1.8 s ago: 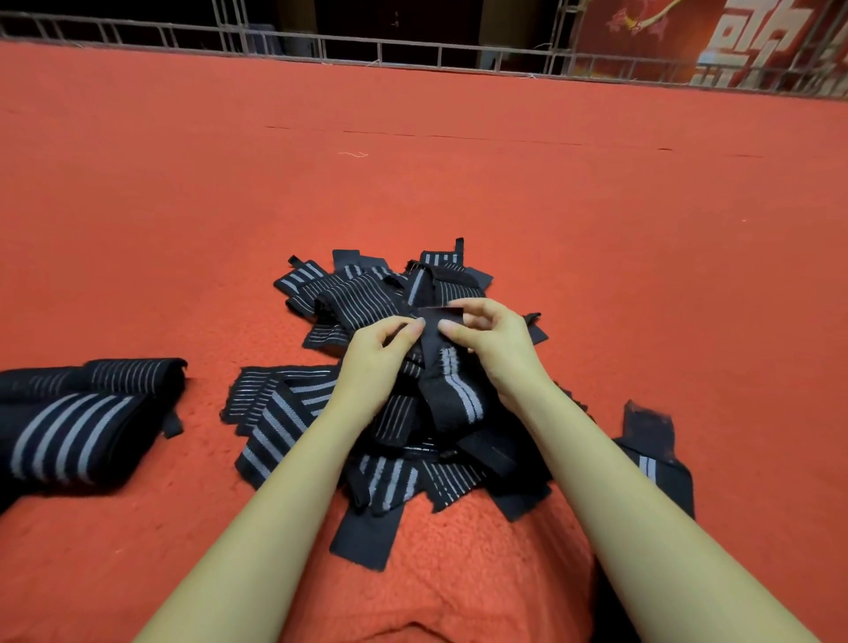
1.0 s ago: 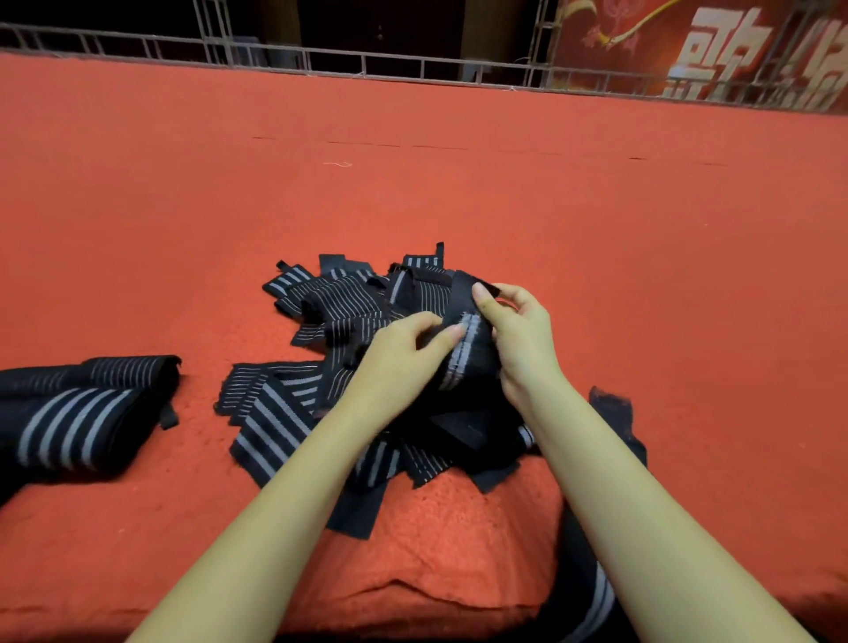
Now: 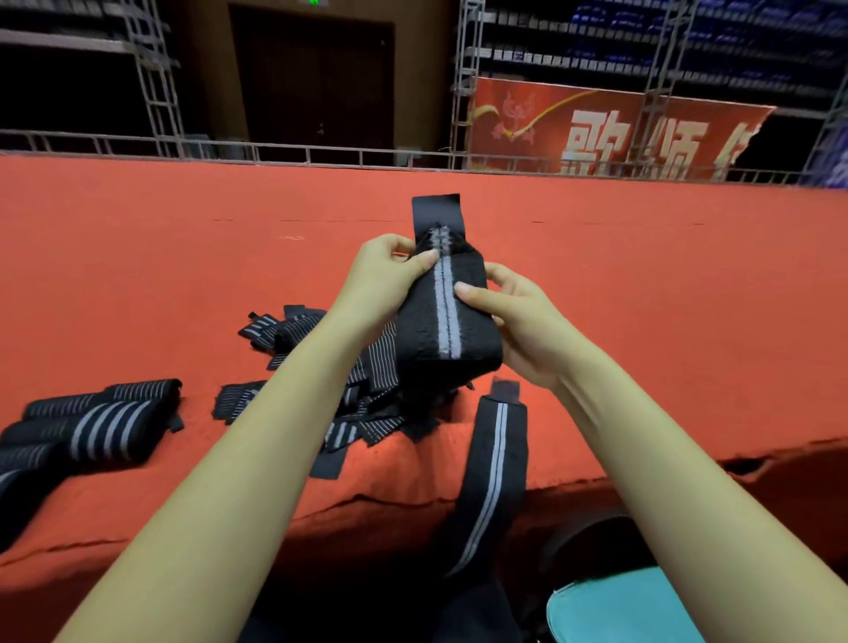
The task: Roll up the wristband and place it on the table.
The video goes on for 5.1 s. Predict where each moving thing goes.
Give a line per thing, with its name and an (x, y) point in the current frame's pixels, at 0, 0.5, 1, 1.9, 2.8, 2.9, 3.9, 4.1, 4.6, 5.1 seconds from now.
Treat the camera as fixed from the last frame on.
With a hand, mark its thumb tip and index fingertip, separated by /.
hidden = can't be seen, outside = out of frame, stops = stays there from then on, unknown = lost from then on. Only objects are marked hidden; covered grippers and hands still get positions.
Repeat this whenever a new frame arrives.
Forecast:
black wristband with double grey stripe: (447, 308) (372, 353) (396, 439) (363, 437) (380, 459) (415, 469) (494, 454) (494, 450) (498, 452) (491, 437)
left hand: (434, 250)/(428, 254) (354, 282)/(349, 288) (411, 387)/(405, 402) (372, 379)/(374, 392) (388, 369)/(386, 385) (416, 381)/(412, 395) (497, 392)/(490, 394) (492, 388)/(489, 395) (489, 386)/(483, 396) (471, 371)/(468, 377)
right hand: (451, 289)/(448, 267) (436, 431)/(428, 422) (456, 403)/(453, 383) (412, 402)/(422, 409) (425, 498)/(420, 493) (452, 457)/(435, 448) (518, 412)/(531, 404) (518, 407)/(524, 405) (521, 404)/(523, 404) (498, 384)/(502, 379)

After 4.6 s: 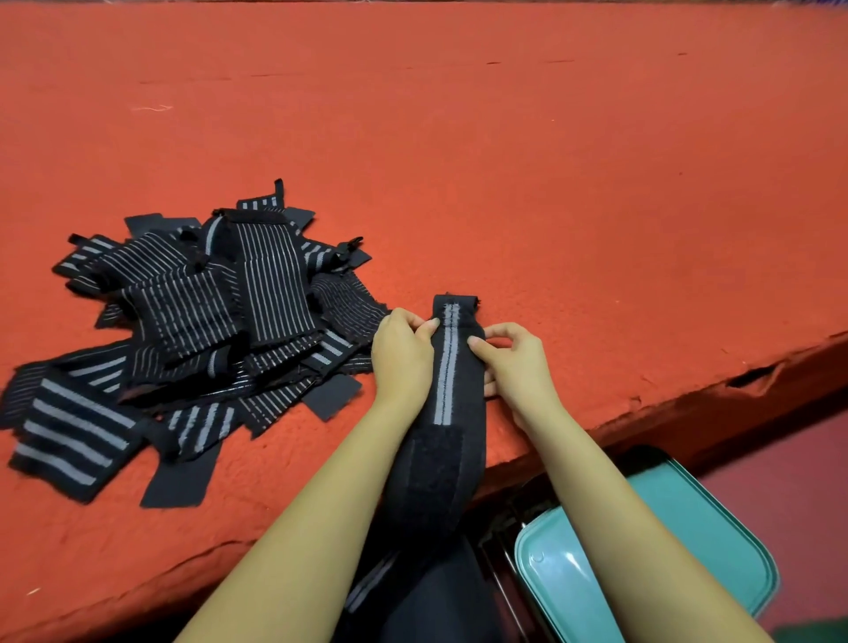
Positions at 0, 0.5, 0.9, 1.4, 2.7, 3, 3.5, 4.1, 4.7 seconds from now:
black wristband with double grey stripe: (445, 404) (428, 406) (272, 444) (123, 544) (153, 526) (156, 531) (181, 518) (181, 520) (199, 495)
left hand: (429, 315)/(421, 329) (392, 307)/(389, 317) (209, 330)/(192, 328) (35, 417)/(52, 408) (113, 394)/(119, 395) (92, 413)/(136, 416) (145, 422)/(162, 419) (166, 452)/(166, 410) (176, 434)/(184, 412)
right hand: (473, 337)/(475, 337) (434, 325)/(439, 318) (267, 342)/(255, 327) (103, 462)/(78, 441) (128, 462)/(130, 462) (142, 459)/(139, 447) (165, 437)/(162, 424) (166, 426)/(158, 424) (194, 447)/(208, 395)

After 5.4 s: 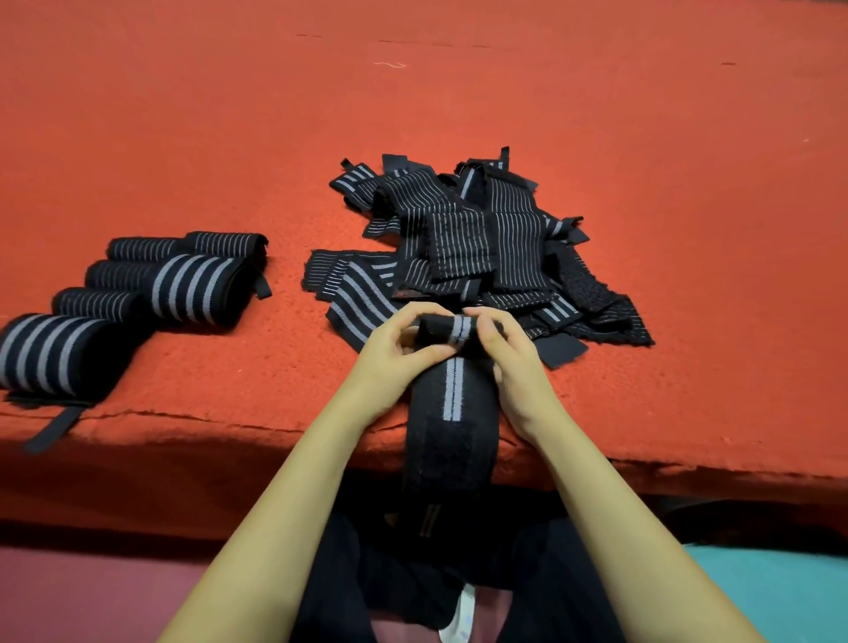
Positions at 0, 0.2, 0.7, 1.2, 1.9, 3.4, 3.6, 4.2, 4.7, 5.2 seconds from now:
black wristband with double grey stripe: (453, 384) (456, 383) (446, 369) (448, 358) (441, 363) (445, 357) (448, 357) (440, 356) (456, 356) (444, 349)
left hand: (456, 350)/(456, 318) (457, 356)/(459, 326) (451, 339)/(442, 306) (450, 342)/(446, 309) (432, 321)/(435, 303) (442, 347)/(436, 305) (449, 344)/(440, 310) (440, 341)/(429, 306) (467, 327)/(435, 285) (442, 340)/(424, 298)
right hand: (470, 318)/(459, 315) (469, 330)/(466, 324) (451, 346)/(456, 319) (463, 323)/(458, 298) (446, 333)/(463, 313) (462, 319)/(456, 311) (470, 331)/(467, 314) (444, 345)/(457, 310) (462, 329)/(472, 308) (452, 339)/(463, 309)

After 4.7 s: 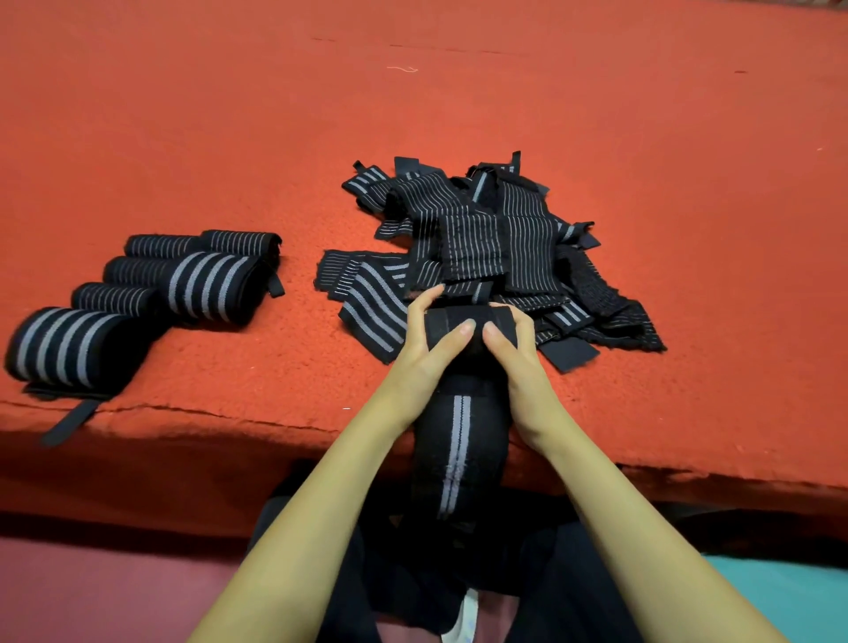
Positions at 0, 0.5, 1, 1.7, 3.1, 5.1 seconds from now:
black wristband with double grey stripe: (468, 358) (456, 350) (463, 350) (456, 350) (464, 338) (199, 355)
left hand: (480, 329)/(448, 287) (455, 342)/(437, 299) (450, 339)/(447, 298) (460, 342)/(446, 304) (465, 361)/(451, 305) (180, 394)/(191, 308)
right hand: (474, 331)/(484, 311) (464, 341)/(475, 311) (481, 334)/(482, 300) (469, 336)/(470, 312) (478, 324)/(478, 305) (188, 399)/(212, 315)

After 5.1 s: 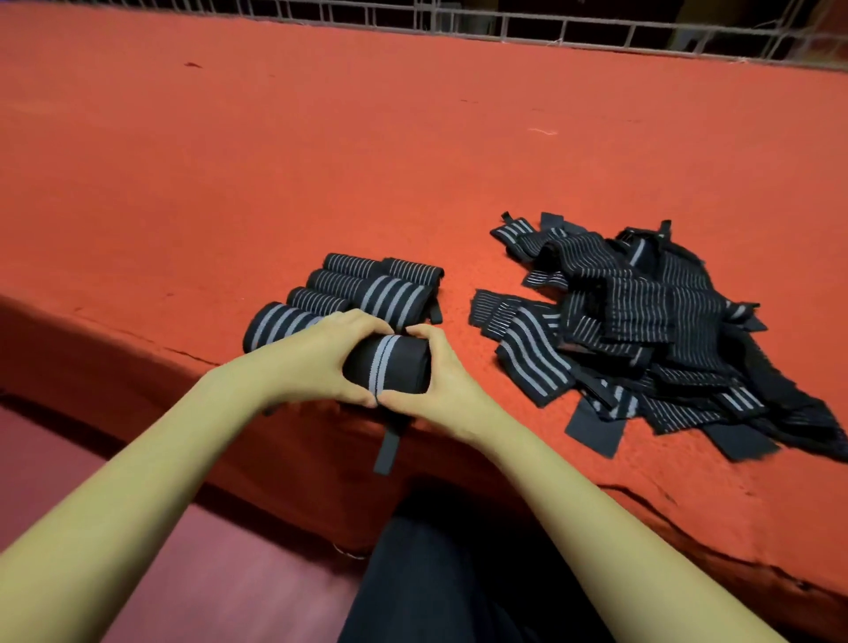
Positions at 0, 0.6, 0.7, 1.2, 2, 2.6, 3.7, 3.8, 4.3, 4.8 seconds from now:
black wristband with double grey stripe: (388, 366) (365, 349) (365, 347) (373, 355) (364, 345) stops
black pinstriped wristband: (637, 310) (637, 310) (637, 310) (637, 310) (642, 307) (653, 318) (774, 293) (839, 262) outside (714, 422)
left hand: (378, 397)/(390, 325) (361, 380)/(372, 311) (357, 373)/(369, 308) (387, 333)/(394, 296) (631, 321)/(619, 311) (655, 298)/(649, 296) (809, 96)/(779, 116) outside/(839, 82) outside (651, 434)/(637, 396)
right hand: (377, 402)/(400, 333) (371, 374)/(399, 324) (371, 373)/(398, 323) (408, 371)/(424, 309) (649, 331)/(650, 316) (668, 294)/(661, 330) outside outside outside (820, 410)/(814, 330)

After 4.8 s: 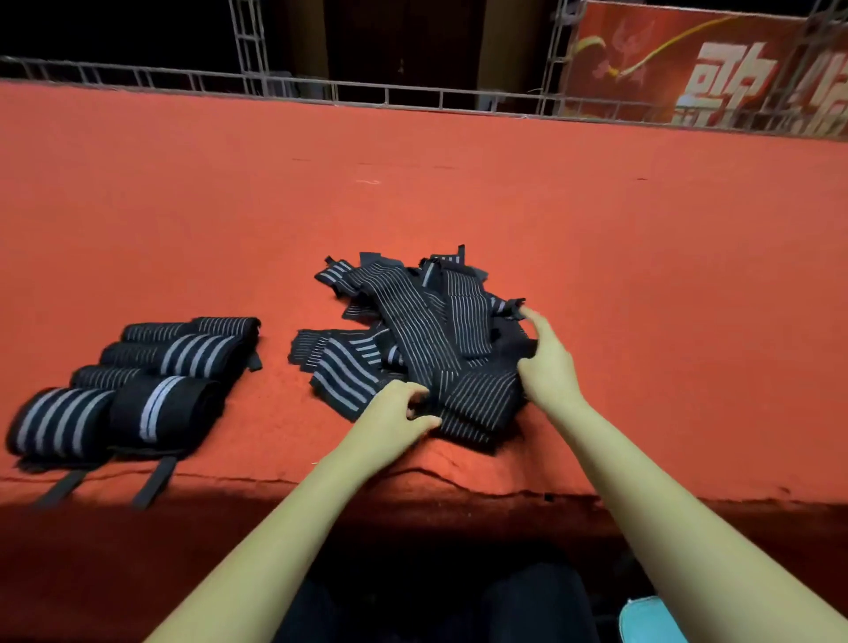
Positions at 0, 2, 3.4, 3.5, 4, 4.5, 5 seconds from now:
black pinstriped wristband: (480, 395) (382, 390) (313, 449) (312, 450) (310, 450) (314, 433) (314, 433)
left hand: (437, 418)/(427, 390) (331, 306)/(354, 346) (299, 374)/(291, 373) (299, 376)/(289, 374) (315, 371)/(311, 365) (460, 433)/(450, 415) (433, 366)/(433, 371)
right hand: (532, 367)/(520, 312) (388, 341)/(394, 252) (323, 396)/(326, 363) (324, 398)/(327, 366) (373, 388)/(359, 376) (469, 418)/(456, 410) (446, 378)/(447, 386)

